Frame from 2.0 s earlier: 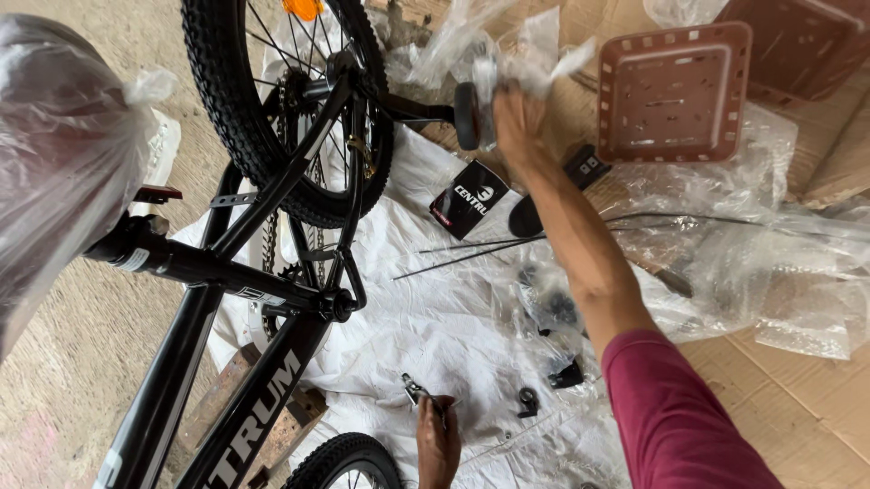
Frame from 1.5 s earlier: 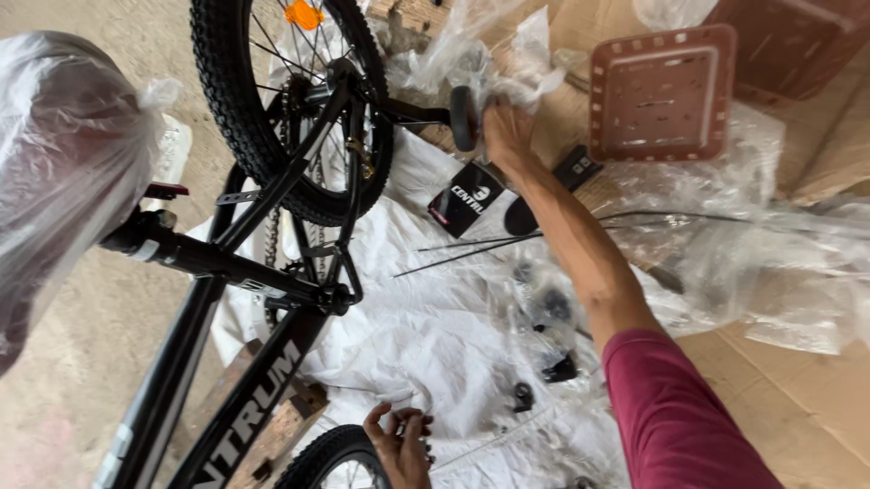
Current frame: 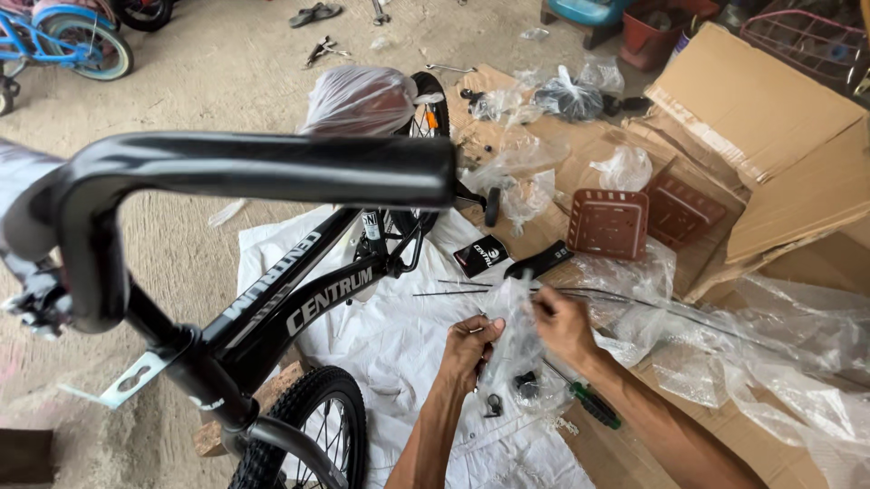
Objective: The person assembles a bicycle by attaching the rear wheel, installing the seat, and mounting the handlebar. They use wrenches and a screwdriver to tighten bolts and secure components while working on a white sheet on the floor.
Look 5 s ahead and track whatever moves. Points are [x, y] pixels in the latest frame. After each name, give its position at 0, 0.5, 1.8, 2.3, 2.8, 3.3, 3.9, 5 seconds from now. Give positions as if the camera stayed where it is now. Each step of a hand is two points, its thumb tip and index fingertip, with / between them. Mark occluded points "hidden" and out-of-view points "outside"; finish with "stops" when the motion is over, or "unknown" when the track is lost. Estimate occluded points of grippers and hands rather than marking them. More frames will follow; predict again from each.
metal brake caliper: [478, 350] [523, 356] [486, 370] [500, 370] outside outside outside [284, 449]
clear plastic bag: [514, 333] [544, 347] [532, 363] [628, 303] [608, 323] stops
slotted silver metal strip: hidden [546, 345] [618, 300] [596, 358] outside [359, 411] hidden hidden
left hand: [506, 325]/[494, 338] [536, 319]/[539, 331] [498, 346]/[502, 348] [498, 336]/[499, 321] outside outside outside/[244, 466] [262, 448]/[261, 425]
right hand: [528, 310]/[527, 305] [559, 310]/[555, 303] [657, 278]/[659, 280] [575, 344]/[573, 330] [331, 475]/[335, 483] [366, 422]/[372, 434] [433, 466]/[428, 450] [310, 455]/[303, 415]

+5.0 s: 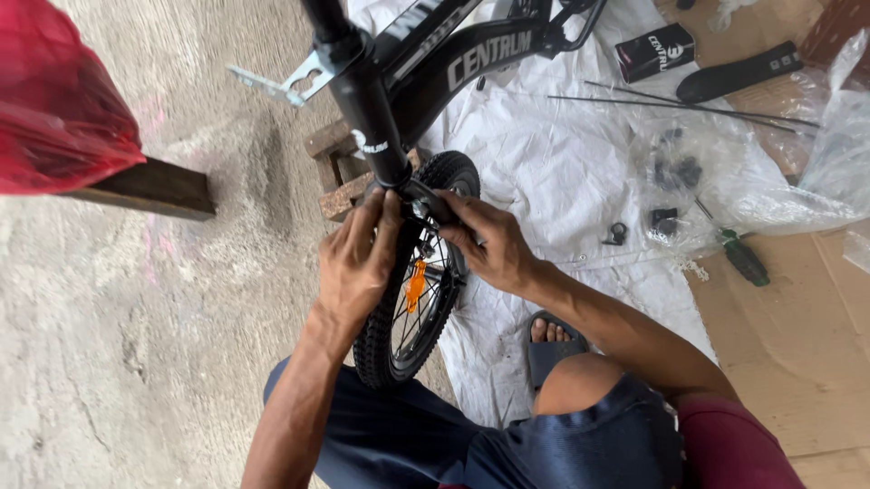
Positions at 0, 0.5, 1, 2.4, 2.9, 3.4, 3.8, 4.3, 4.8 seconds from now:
black Centrum bicycle: [415, 102] [415, 102] [415, 102] [418, 131] [417, 133] [406, 132] [427, 112] [432, 83] [432, 83]
metal brake caliper: [415, 217] [393, 218] [398, 208] [415, 199] [416, 200] [435, 209] [393, 220] [381, 239] [376, 239]
slotted silver metal strip: hidden hidden hidden [395, 203] [396, 247] [375, 247] [308, 259] [295, 277] [293, 276]
left hand: [392, 211]/[394, 188] [387, 229]/[380, 203] [394, 227]/[363, 164] [432, 221]/[412, 188] [432, 217]/[407, 186] [382, 182]/[412, 164] [387, 225]/[386, 178] [374, 240]/[365, 195] [368, 240]/[348, 187]
right hand: [438, 229]/[434, 188] [553, 316]/[550, 301] [599, 309]/[603, 302] [416, 235]/[390, 207] [396, 232]/[394, 208] [543, 141]/[543, 130] [582, 254]/[580, 248] [503, 201]/[507, 197] [391, 191]/[394, 183]

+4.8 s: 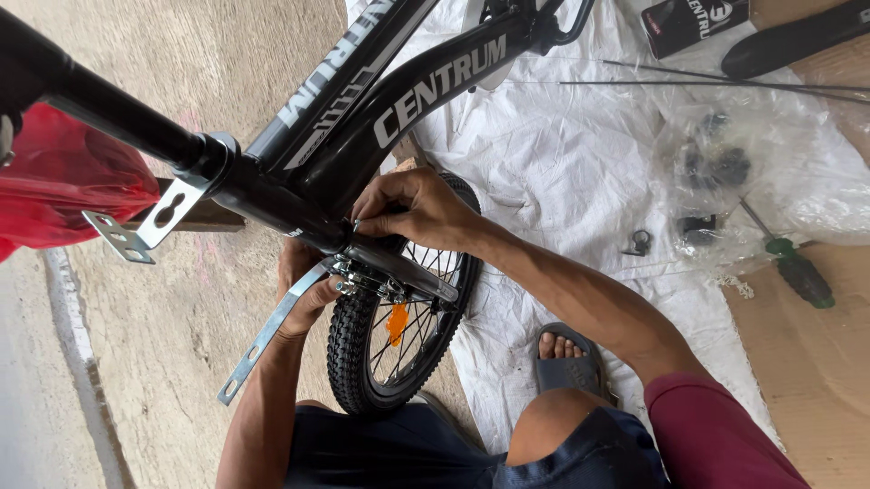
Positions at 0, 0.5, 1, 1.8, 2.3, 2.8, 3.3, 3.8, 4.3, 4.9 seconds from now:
black Centrum bicycle: [340, 156] [340, 156] [340, 156] [340, 156] [340, 156] [340, 156] [333, 162] [358, 184] [385, 283] [401, 280]
metal brake caliper: [356, 278] [355, 265] [368, 227] [371, 251] [353, 273] [373, 255] [383, 246] [412, 244] hidden hidden
slotted silver metal strip: [272, 326] [272, 312] [308, 268] [292, 303] [284, 301] [306, 310] [335, 291] [405, 289] hidden hidden
left hand: [341, 287]/[330, 222] [339, 278]/[324, 205] [353, 247]/[340, 175] [358, 261]/[337, 194] [350, 277]/[328, 207] [361, 271]/[355, 201] [371, 264]/[367, 201] [407, 253]/[408, 206] [366, 220]/[373, 213] [363, 206]/[377, 208]
right hand: [363, 233]/[364, 225] [366, 215]/[356, 205] [384, 168]/[376, 169] [376, 203]/[373, 194] [359, 216]/[351, 218] [389, 194]/[382, 192] [394, 191]/[383, 184] [420, 262]/[430, 238] outside [572, 468]/[576, 453]

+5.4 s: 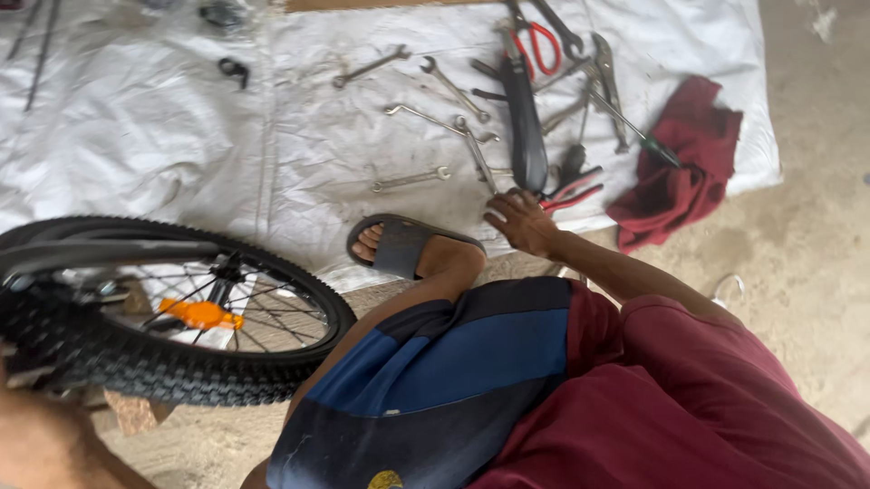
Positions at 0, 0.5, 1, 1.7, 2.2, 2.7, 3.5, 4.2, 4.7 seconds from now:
black Centrum bicycle: [136, 299] [142, 290] [100, 296] hidden hidden [109, 292] outside outside [0, 315]
metal brake caliper: hidden hidden hidden hidden hidden hidden [8, 311] [61, 349] hidden
slotted silver metal strip: hidden hidden hidden hidden hidden hidden [15, 427] outside hidden
black plastic fender: [523, 115] [527, 89] [565, 39] stops
left hand: [13, 344]/[17, 343] [16, 326]/[0, 327] outside unknown
right hand: [496, 223]/[480, 214] [521, 156]/[557, 119] [473, 123]/[467, 110] [530, 262]/[520, 238] [571, 280]/[593, 261] [559, 220]/[565, 212] [238, 328]/[225, 317] [257, 375]/[230, 369] [542, 201]/[546, 189]

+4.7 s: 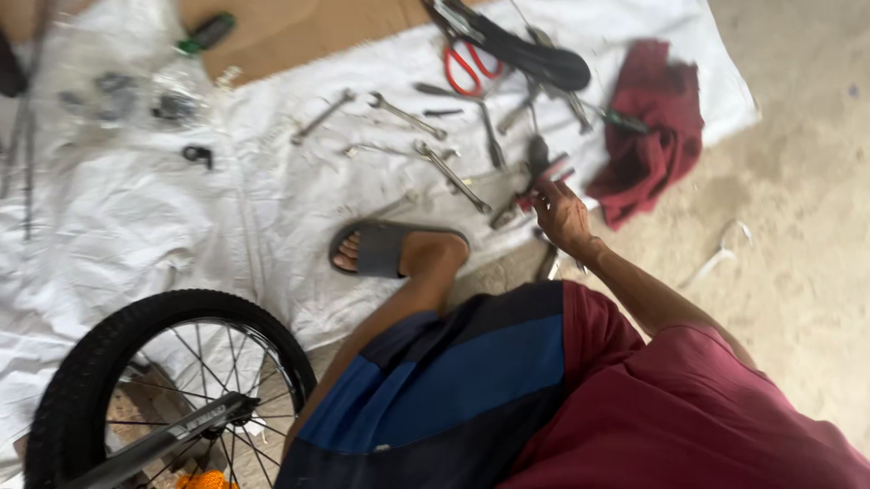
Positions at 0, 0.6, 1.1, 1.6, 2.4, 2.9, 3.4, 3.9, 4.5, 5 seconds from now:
black Centrum bicycle: [48, 437] [154, 417] outside outside outside outside outside outside outside outside
metal brake caliper: hidden hidden [59, 488] outside outside outside outside outside outside outside
Y-shaped socket wrench: [483, 106] [475, 100] [294, 140] [101, 255] [75, 324] [113, 301] [75, 348] [83, 352] [70, 342] [186, 193]
right hand: [528, 199]/[528, 186] [468, 113]/[476, 81] [283, 152]/[255, 106] [65, 305]/[73, 314] [42, 372]/[17, 401] [63, 366]/[60, 375] [37, 386]/[61, 388] [47, 383]/[58, 389] [39, 392]/[64, 393] [148, 242]/[155, 245]

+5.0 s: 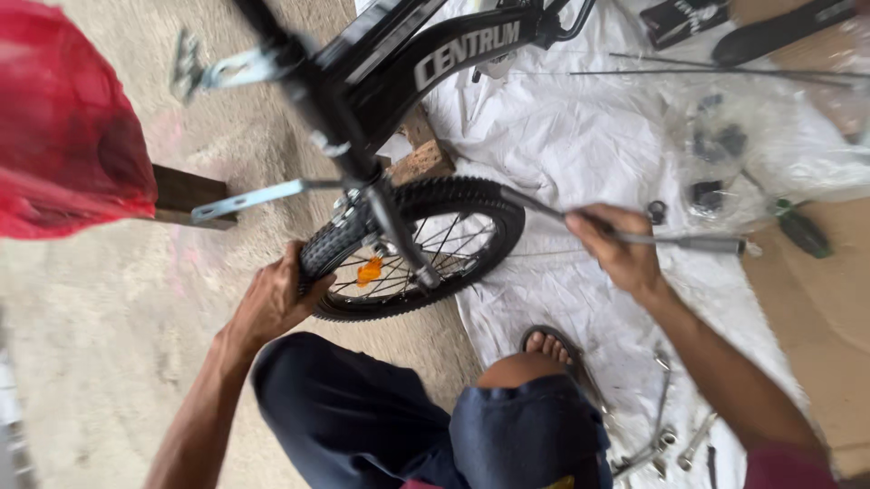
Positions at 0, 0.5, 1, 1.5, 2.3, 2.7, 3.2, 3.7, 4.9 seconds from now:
black Centrum bicycle: [381, 115] [388, 198] [434, 175] [417, 180] [417, 180] [417, 180] [417, 180] [417, 180] [486, 198]
Y-shaped socket wrench: [612, 234] [586, 323] [576, 282] [540, 290] [547, 303] [554, 294] [549, 289] [556, 284] [679, 288]
left hand: [334, 279]/[315, 243] [440, 317]/[381, 260] [459, 238]/[468, 219] [450, 234]/[455, 215] [435, 253]/[446, 239] [437, 245]/[445, 243] [436, 249]/[445, 242] [443, 250]/[452, 236] [426, 262]/[447, 241]
right hand: [567, 222]/[563, 221] [557, 307]/[560, 296] [551, 263]/[537, 273] [521, 289]/[521, 269] [518, 291]/[503, 265] [512, 292]/[502, 272] [521, 287]/[506, 262] [524, 280]/[508, 271] [647, 271]/[674, 251]

